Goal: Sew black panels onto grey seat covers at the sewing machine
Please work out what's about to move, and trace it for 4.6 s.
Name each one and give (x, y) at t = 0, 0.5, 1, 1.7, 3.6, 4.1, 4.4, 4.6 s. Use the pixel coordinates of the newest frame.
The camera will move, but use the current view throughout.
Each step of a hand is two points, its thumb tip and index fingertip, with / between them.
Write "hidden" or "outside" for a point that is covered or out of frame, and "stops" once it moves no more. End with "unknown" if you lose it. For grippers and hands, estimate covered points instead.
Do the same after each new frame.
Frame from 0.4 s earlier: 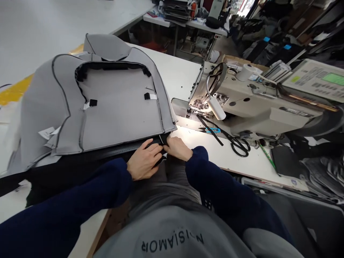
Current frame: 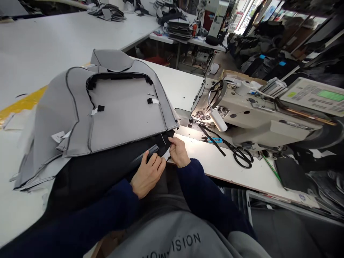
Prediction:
grey seat cover with black panel: (110, 125) (136, 120) (161, 119) (92, 120) hidden (124, 127) (103, 149) (62, 156)
left hand: (158, 167)/(164, 160) (172, 172)/(180, 162) (181, 172)/(187, 163) outside/(2, 94) (164, 208)/(164, 194) (61, 204)/(71, 197) outside outside
right hand: (168, 138)/(174, 143) (182, 130)/(183, 133) (193, 126)/(191, 130) (152, 138)/(153, 130) unknown

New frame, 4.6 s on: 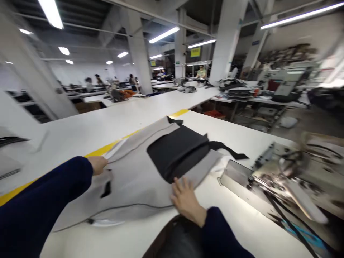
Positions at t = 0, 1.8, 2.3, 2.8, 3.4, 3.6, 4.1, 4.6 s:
grey seat cover with black panel: (148, 172) hidden hidden (202, 163) (195, 154) (192, 156) stops
blue thread snips: (298, 233) (298, 233) (298, 233) (298, 233) outside outside outside hidden
narrow black strip: (290, 226) (290, 226) (290, 226) (290, 226) (318, 230) (331, 244) (337, 249) hidden

